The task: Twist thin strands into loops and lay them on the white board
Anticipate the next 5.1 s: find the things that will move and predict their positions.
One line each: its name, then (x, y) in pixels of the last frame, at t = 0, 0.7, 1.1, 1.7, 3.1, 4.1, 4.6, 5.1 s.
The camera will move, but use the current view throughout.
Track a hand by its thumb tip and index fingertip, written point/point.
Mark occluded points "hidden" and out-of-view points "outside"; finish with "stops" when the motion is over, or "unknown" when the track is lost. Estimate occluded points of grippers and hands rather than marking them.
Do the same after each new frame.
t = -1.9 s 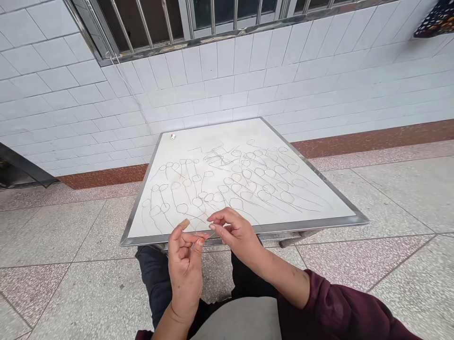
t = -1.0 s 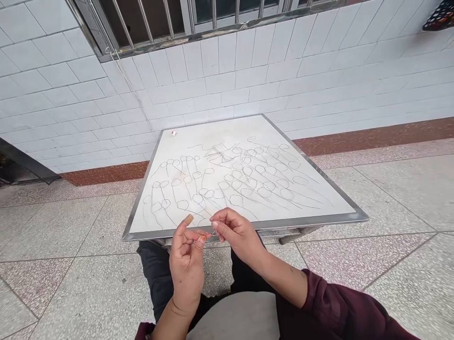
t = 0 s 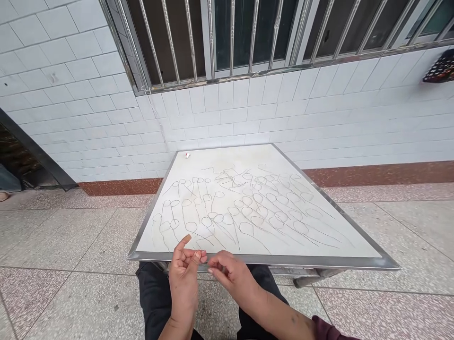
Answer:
thin dark wire strand: (206, 263) (215, 242) (221, 228) (221, 198) stops
left hand: (197, 249)/(189, 237) (208, 236)/(202, 221) (197, 249)/(193, 237) (181, 277)/(179, 270) unknown
right hand: (212, 269)/(209, 270) (220, 246)/(218, 247) (226, 227)/(224, 228) (228, 198)/(225, 197) (233, 180)/(232, 182) (219, 174)/(220, 172) (217, 173)/(218, 171) (214, 172)/(215, 170)

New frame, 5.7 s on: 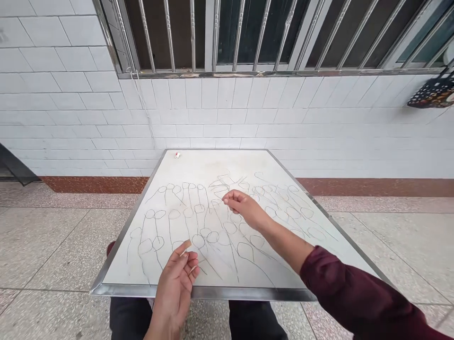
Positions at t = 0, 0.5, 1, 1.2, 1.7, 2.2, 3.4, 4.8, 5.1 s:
thin dark wire strand: (222, 200) (226, 284) (231, 318) (232, 322) (234, 317) (221, 337) (235, 334) (231, 319) (234, 323)
left hand: (189, 253)/(189, 243) (209, 296)/(197, 266) (225, 319)/(211, 280) (226, 328)/(214, 285) outside/(212, 278) outside/(195, 274) outside/(250, 326) (207, 327)/(247, 314) (216, 334)/(255, 319)
right hand: (224, 199)/(224, 202) (248, 288)/(236, 289) (238, 318)/(233, 291) (240, 321)/(230, 310) (237, 305)/(231, 308) (235, 317)/(231, 315) (231, 330)/outside (230, 318)/(229, 326) (227, 309)/(228, 322)

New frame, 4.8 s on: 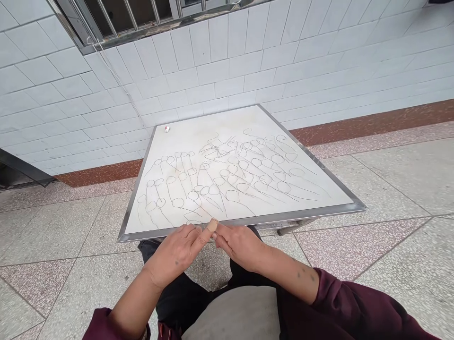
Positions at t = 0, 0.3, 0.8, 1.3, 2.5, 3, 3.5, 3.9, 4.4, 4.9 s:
thin dark wire strand: (214, 234) (215, 235) (210, 235) (212, 238) (212, 240) (213, 241) (210, 245) (208, 245) (202, 244) (203, 256)
left hand: (197, 241)/(219, 225) (203, 243)/(225, 226) (200, 235)/(173, 209) (205, 241)/(180, 213) (205, 238)/(190, 219) (209, 240)/(193, 218) (209, 244)/(192, 219) (206, 245)/(190, 221) (193, 243)/(178, 224) (194, 244)/(181, 227)
right hand: (214, 236)/(215, 241) (210, 230)/(213, 237) (216, 225)/(219, 230) (213, 232)/(216, 231) (216, 225)/(213, 229) (216, 227)/(212, 228) (207, 233)/(205, 237) (205, 228)/(203, 233) (204, 232)/(203, 228) (205, 232)/(203, 228)

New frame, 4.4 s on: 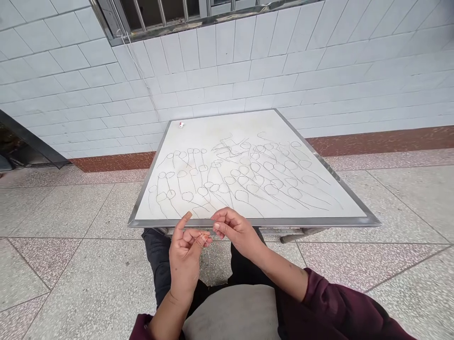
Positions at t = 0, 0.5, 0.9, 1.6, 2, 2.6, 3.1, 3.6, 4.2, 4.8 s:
thin dark wire strand: (212, 235) (212, 246) (202, 239) (196, 238) (187, 239) (204, 232) (207, 234) (206, 233) (200, 231) (204, 229)
left hand: (204, 232)/(189, 214) (205, 234)/(192, 217) (195, 229)/(181, 216) (190, 228)/(177, 215) (176, 226)/(163, 215) (199, 229)/(184, 211) (201, 232)/(191, 214) (204, 231)/(194, 214) (197, 229)/(186, 216) (197, 229)/(187, 215)
right hand: (215, 224)/(213, 220) (216, 223)/(214, 220) (205, 244)/(205, 242) (203, 245)/(197, 250) (201, 258)/(200, 266) (205, 226)/(203, 226) (208, 226)/(208, 226) (208, 227)/(207, 227) (200, 236)/(203, 239) (206, 221)/(206, 224)

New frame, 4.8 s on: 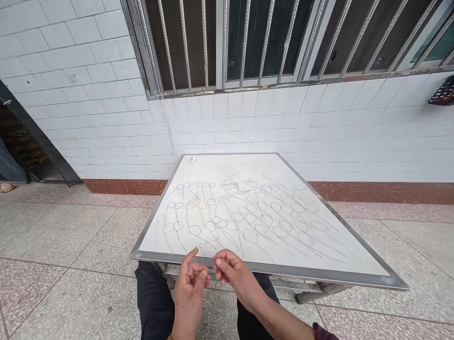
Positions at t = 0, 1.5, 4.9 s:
thin dark wire strand: (212, 268) (176, 187) (179, 186)
right hand: (216, 259)/(214, 262) (179, 179)/(180, 181) unknown

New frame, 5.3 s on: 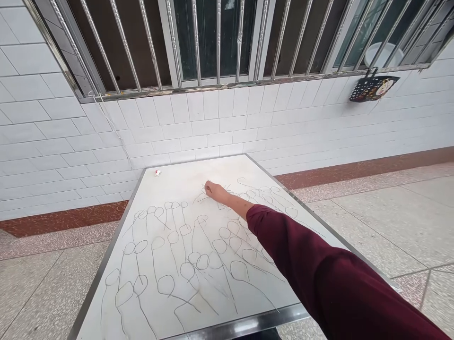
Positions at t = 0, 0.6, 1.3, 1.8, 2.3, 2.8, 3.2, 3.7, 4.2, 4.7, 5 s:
thin dark wire strand: (203, 192) (209, 195) outside outside outside (208, 339) outside outside outside outside outside
right hand: (204, 192)/(204, 191) (214, 196)/(212, 197) outside outside outside outside outside outside outside outside outside

